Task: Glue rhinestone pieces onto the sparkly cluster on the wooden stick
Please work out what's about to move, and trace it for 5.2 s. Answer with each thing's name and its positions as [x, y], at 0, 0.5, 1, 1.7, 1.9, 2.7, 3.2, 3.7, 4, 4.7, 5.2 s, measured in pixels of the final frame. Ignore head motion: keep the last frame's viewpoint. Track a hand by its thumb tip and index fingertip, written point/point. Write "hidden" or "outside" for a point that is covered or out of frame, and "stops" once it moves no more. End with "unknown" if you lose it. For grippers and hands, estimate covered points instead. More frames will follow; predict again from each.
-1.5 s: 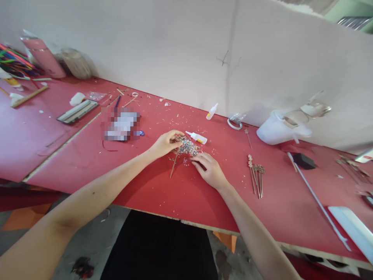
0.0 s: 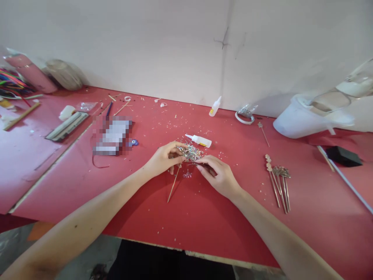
right hand: [200, 167]/[196, 165] [199, 171]/[196, 170] [199, 174]/[195, 173] [200, 171]/[196, 170] [200, 171]/[197, 170] [202, 175]/[198, 173] [203, 173]/[199, 172] [204, 172]/[200, 172] [204, 171]/[199, 170] [203, 171]/[198, 171] [206, 167]/[201, 166]

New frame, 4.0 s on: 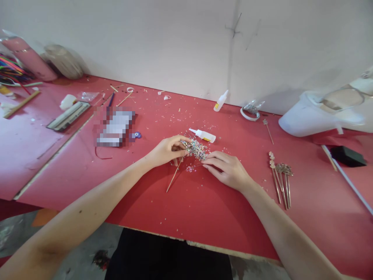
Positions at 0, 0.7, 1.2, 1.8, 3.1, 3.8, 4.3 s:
metal hair stick with sparkly ornament head: [177, 169] [177, 169] [177, 170] [178, 179] [180, 174] [179, 172] [150, 135]
left hand: [189, 153]/[191, 142] [189, 153]/[191, 143] [189, 154]/[192, 149] [196, 163]/[198, 164] [196, 158]/[194, 161] [196, 158]/[193, 160] [154, 119]/[153, 120]

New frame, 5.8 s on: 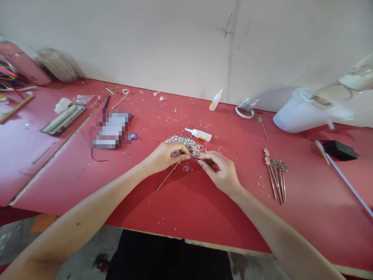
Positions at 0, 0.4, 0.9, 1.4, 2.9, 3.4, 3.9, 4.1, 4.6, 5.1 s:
metal hair stick with sparkly ornament head: [173, 169] [173, 169] [173, 171] [173, 173] [179, 176] [179, 177] [171, 171] [165, 172] [184, 154] [176, 144]
thin metal tweezers: [202, 159] [202, 160] [209, 157] [209, 158] [209, 159] [208, 160] stops
left hand: [190, 156]/[188, 158] [190, 156]/[189, 158] [190, 160]/[187, 156] [192, 161]/[193, 152] [193, 160]/[188, 149] [193, 160]/[189, 151] [192, 162]/[194, 153] [191, 163]/[195, 155] [188, 158]/[191, 154] [179, 143]/[180, 138]

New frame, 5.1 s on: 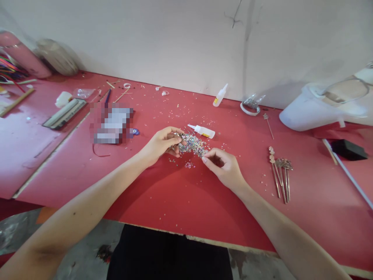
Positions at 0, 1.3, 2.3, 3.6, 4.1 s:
metal hair stick with sparkly ornament head: [178, 140] [158, 143] [160, 143] [159, 147] [158, 148]
thin metal tweezers: [210, 158] hidden [208, 148] [194, 140] [194, 140]
left hand: [181, 139]/[183, 135] [163, 123]/[162, 116] [166, 125]/[165, 118] [173, 133]/[176, 124] [173, 133]/[176, 124]
right hand: [205, 158]/[206, 162] [204, 166]/[191, 164] [205, 150]/[203, 148] [192, 142]/[190, 141] [192, 141]/[189, 140]

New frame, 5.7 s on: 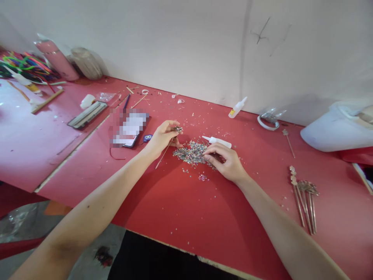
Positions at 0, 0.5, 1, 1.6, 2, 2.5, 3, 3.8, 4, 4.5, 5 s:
metal hair stick with sparkly ornament head: [167, 149] [168, 152] [170, 153] [179, 162] [179, 160] [179, 159] [179, 159] [178, 159] [178, 159] [185, 167] [179, 158]
thin metal tweezers: [210, 156] [216, 164] [219, 154] [223, 155] [226, 155] [224, 154] [222, 156] [218, 159] [218, 159] [223, 156] [219, 158]
left hand: [179, 134]/[180, 126] [182, 138]/[185, 130] [186, 141]/[188, 133] [196, 150]/[200, 141] [196, 148]/[199, 139] [194, 146]/[198, 136] [194, 145]/[196, 136] [194, 146]/[196, 136] [194, 146]/[197, 136] [203, 155]/[208, 145] [193, 144]/[196, 134]
right hand: [207, 155]/[205, 157] [211, 168]/[209, 171] [219, 157]/[217, 157] [222, 157]/[217, 155] [224, 156]/[220, 153] [222, 156]/[218, 154] [223, 156]/[218, 155] [217, 161]/[211, 158] [217, 161]/[211, 158] [220, 156]/[215, 154] [218, 159]/[214, 157]

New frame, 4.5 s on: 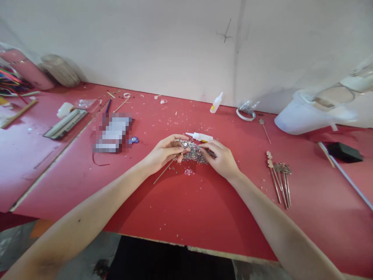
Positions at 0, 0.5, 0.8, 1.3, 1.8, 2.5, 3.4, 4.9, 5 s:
metal hair stick with sparkly ornament head: [169, 164] [163, 156] [162, 156] [162, 158] [163, 161] [163, 158] stops
thin metal tweezers: [206, 149] [203, 152] [205, 151] [206, 149] [200, 148] [210, 144] [213, 152] [210, 152] [210, 152]
left hand: [185, 150]/[188, 140] [175, 142]/[177, 132] [175, 142]/[177, 133] [175, 144]/[179, 134] stops
right hand: [202, 150]/[199, 148] [201, 153]/[198, 152] [202, 153]/[199, 153] [204, 151]/[200, 150] [196, 150]/[193, 148] [208, 147]/[205, 144] [213, 154]/[213, 153] [209, 153]/[210, 155] [209, 154]/[210, 155]

